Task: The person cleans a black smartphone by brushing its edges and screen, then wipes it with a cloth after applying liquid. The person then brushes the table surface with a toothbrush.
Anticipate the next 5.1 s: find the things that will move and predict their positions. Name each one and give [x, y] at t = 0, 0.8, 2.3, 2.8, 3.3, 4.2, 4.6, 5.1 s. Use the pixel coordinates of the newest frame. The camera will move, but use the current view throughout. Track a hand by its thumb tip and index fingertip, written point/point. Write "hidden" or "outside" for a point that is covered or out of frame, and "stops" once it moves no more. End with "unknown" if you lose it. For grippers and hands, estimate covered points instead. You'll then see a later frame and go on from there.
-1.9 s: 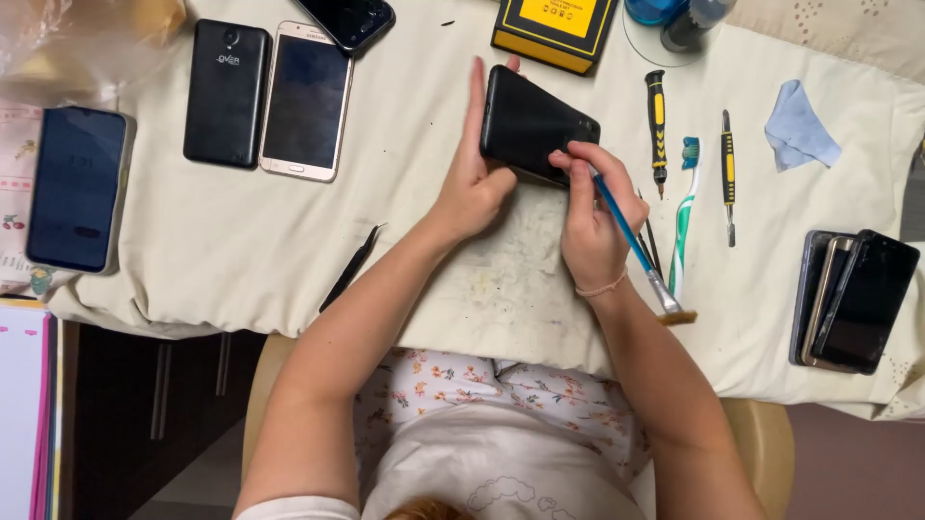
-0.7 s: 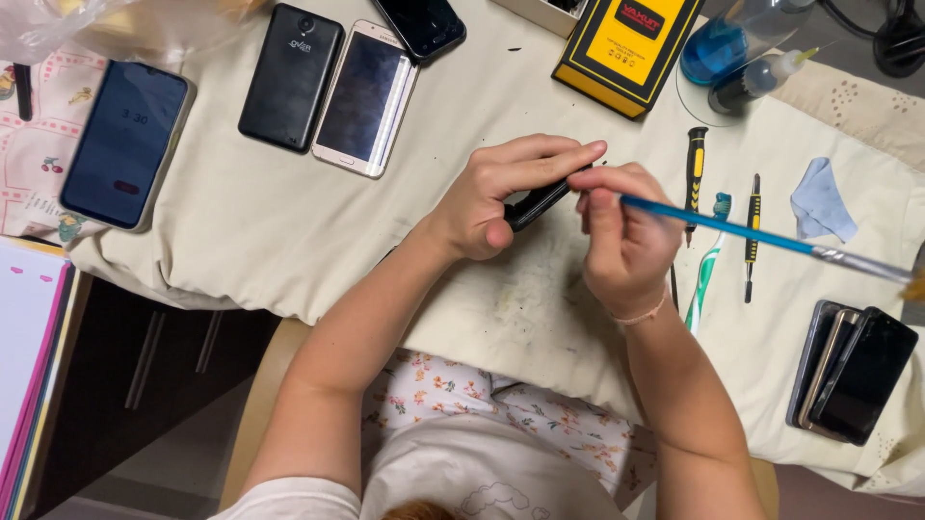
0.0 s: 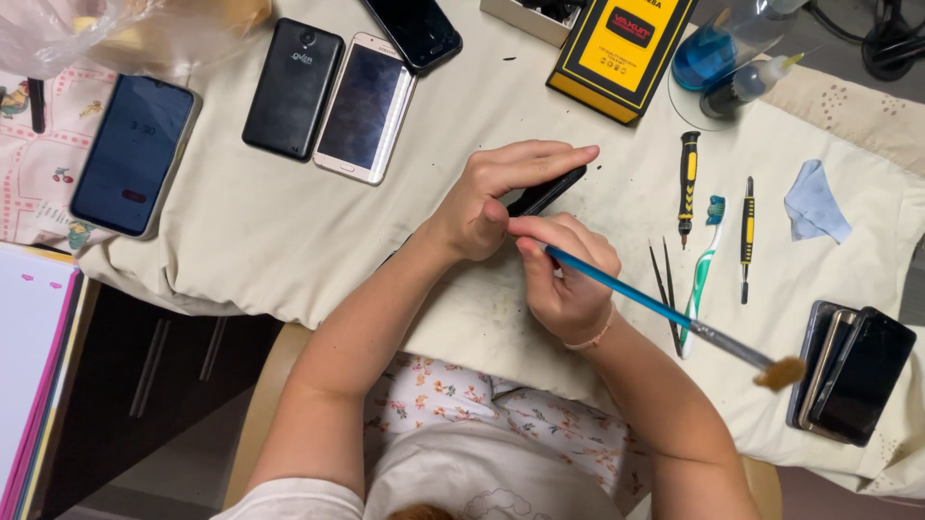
blue-handled brush: [650, 305] [704, 267] [681, 272] [614, 330] [678, 277] [730, 237] [670, 287] [672, 318]
left hand: [477, 214]/[594, 146] [471, 218]/[591, 152] [477, 209]/[589, 152] [477, 200]/[589, 153] [474, 198]/[586, 149] [473, 198]/[583, 156] [478, 198]/[587, 154] [470, 239]/[587, 151]
right hand: [524, 231]/[508, 223] [562, 188]/[557, 182] [544, 196]/[536, 190] [514, 228]/[509, 221] [549, 196]/[545, 189] [579, 168]/[576, 159] [535, 205]/[533, 197] [527, 234]/[528, 231]

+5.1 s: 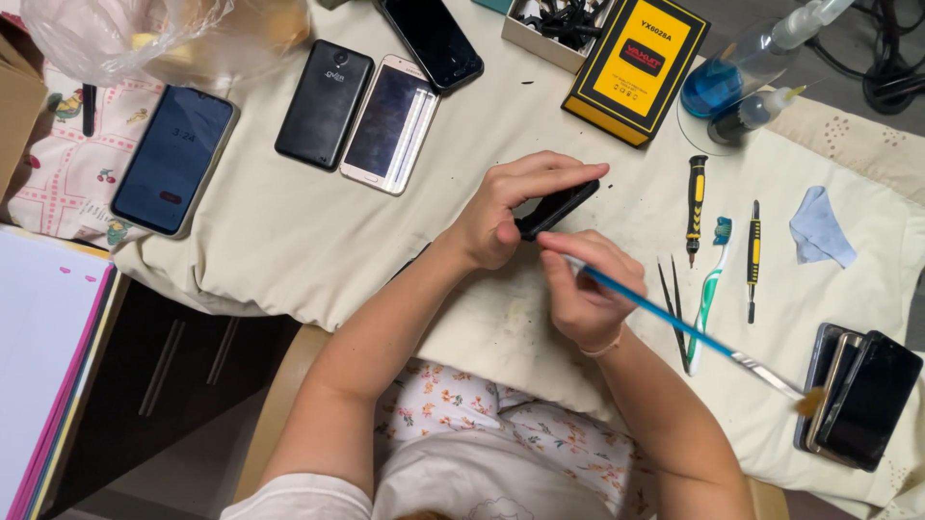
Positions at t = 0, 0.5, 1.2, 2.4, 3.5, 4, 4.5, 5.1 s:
black smartphone: [558, 208] [588, 211] [630, 208] [633, 213] [637, 206] [634, 208] stops
blue-handled brush: [679, 325] [683, 247] [791, 263] [744, 239] [650, 286] [678, 261] [688, 259] [772, 230]
left hand: [491, 242]/[601, 167] [568, 261]/[602, 170] [600, 225]/[623, 185] [596, 228]/[634, 201] [602, 235]/[634, 204] [593, 231]/[634, 201] stops
right hand: [542, 242]/[544, 239] [644, 182]/[651, 164] [740, 195]/[730, 176] [646, 205]/[636, 206] [573, 240]/[568, 235] [599, 225]/[595, 222] [605, 218]/[601, 216] [681, 200]/[668, 200]

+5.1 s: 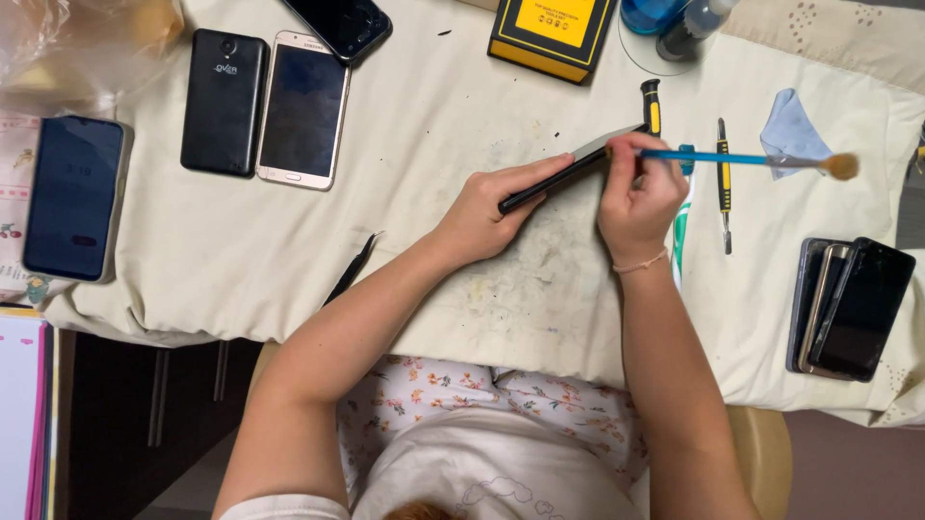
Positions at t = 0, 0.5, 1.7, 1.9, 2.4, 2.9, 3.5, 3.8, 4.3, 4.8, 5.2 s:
blue-handled brush: [730, 159] [778, 138] [666, 179] [624, 207] [589, 230] [640, 200] [686, 195] [706, 192] [771, 150] [719, 175] [627, 226]
right hand: [627, 141]/[614, 143] [666, 119]/[649, 123] [566, 168]/[561, 170] [535, 182]/[534, 184] [501, 208]/[500, 204] [542, 183]/[538, 181] [587, 158]/[577, 159] [610, 149]/[597, 147] [667, 121]/[652, 119] [614, 145]/[604, 144] [537, 183]/[534, 182]

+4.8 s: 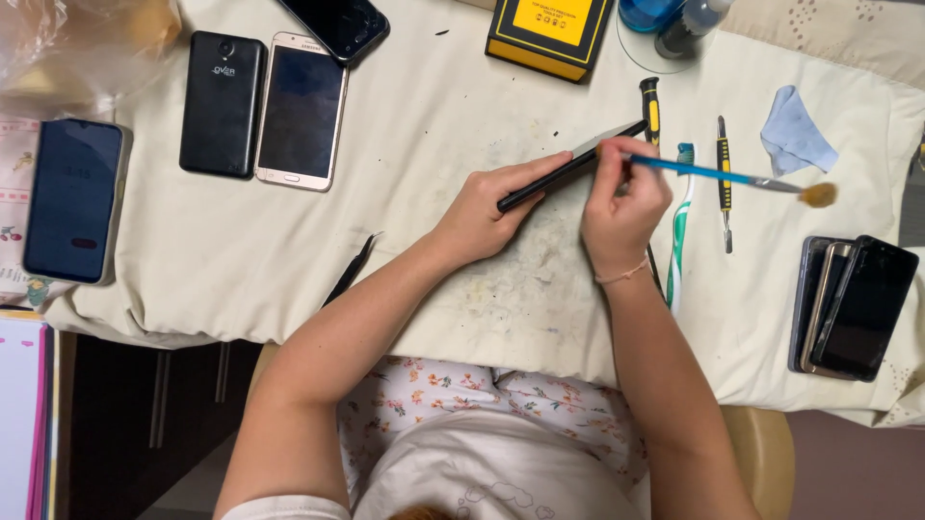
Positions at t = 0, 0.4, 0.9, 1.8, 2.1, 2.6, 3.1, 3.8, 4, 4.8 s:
black smartphone: [572, 165] [575, 162] [577, 165] [517, 155] [511, 154] [486, 134] [484, 139] [518, 175] [522, 150] [527, 175]
blue-handled brush: [720, 175] [627, 226] [606, 265] [610, 255] [576, 257] [554, 279] [551, 306] [573, 287] [642, 280] [659, 284]
left hand: [540, 188]/[570, 154] [542, 192]/[569, 155] [548, 191]/[573, 157] [532, 157]/[527, 136] [520, 133]/[521, 128] [483, 107]/[499, 112] [477, 111]/[484, 124] [513, 149]/[537, 133] [532, 165]/[500, 140] [548, 193]/[592, 158]
right hand: [614, 145]/[604, 144] [537, 183]/[534, 182] [501, 217]/[501, 209] [607, 181]/[601, 166] [566, 191]/[567, 172] [527, 224]/[518, 204] [519, 269]/[505, 241] [556, 236]/[546, 207] [619, 210]/[610, 165] [577, 206]/[574, 193]

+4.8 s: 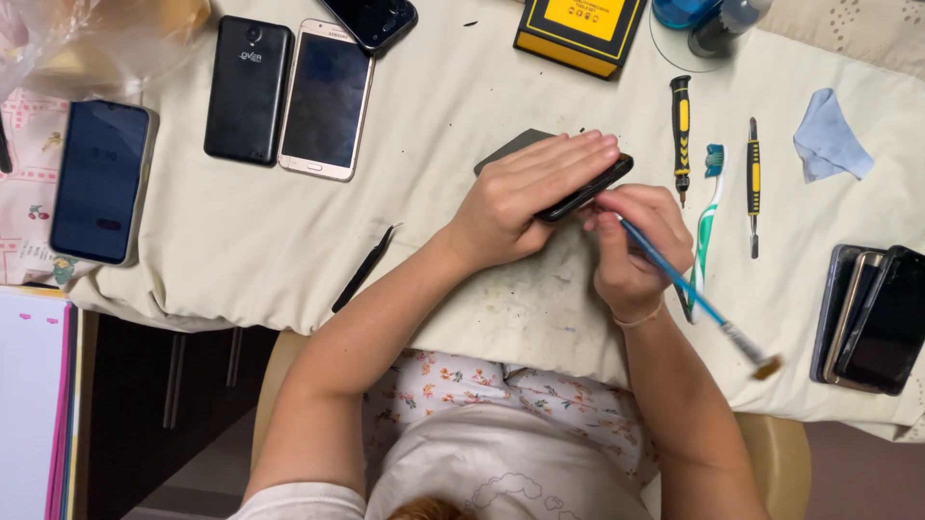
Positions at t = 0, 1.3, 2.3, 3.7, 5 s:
blue-handled brush: [687, 289] [665, 341] [721, 310] [769, 267] [709, 303]
right hand: [604, 207]/[602, 193] [564, 250]/[562, 232] [615, 219]/[603, 208] [654, 192]/[632, 188] [591, 226]/[580, 213]

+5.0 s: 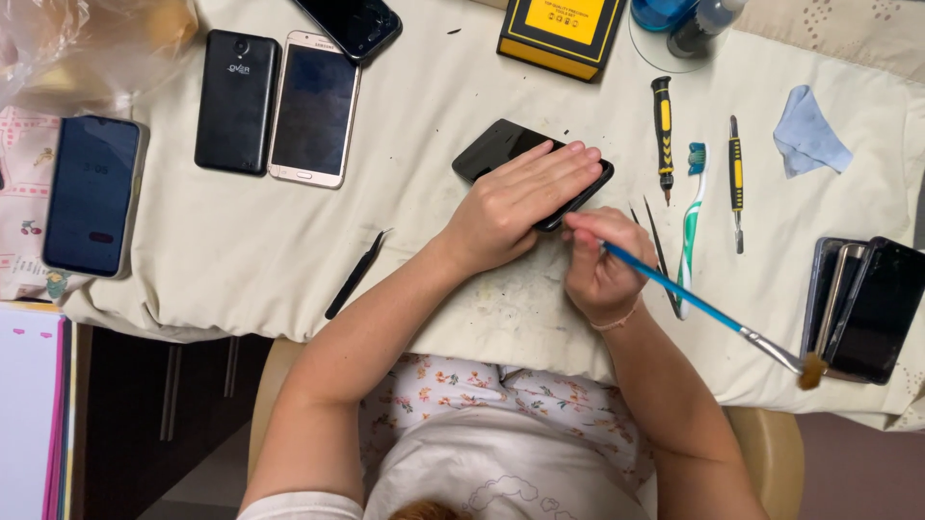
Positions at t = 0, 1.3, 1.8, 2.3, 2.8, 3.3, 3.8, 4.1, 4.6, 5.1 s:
black smartphone: [532, 173] [530, 177] [530, 179] [530, 176] [546, 178] [442, 172] [535, 213] [535, 205] [519, 177] [522, 180]
blue-handled brush: [691, 299] [660, 244] [710, 242] [705, 271] [675, 316] [796, 227] [716, 256] stops
clear bottle of blue liquid: [663, 12] [663, 12] [663, 12] [663, 12] [663, 12] [663, 12] [663, 12] outside [638, 221] [563, 285]
left hand: [551, 190]/[603, 168] [556, 195]/[598, 175] [551, 196]/[606, 176] [551, 196]/[602, 175] [570, 220]/[589, 164] [391, 99]/[408, 55] [509, 133]/[583, 154] [500, 111]/[583, 148] [482, 79]/[567, 121] [484, 83]/[570, 128]
right hand: [577, 228]/[566, 215] [639, 173]/[635, 174] [638, 168]/[634, 164] [610, 196]/[606, 195] [560, 247]/[555, 243] [747, 207]/[773, 227] unknown

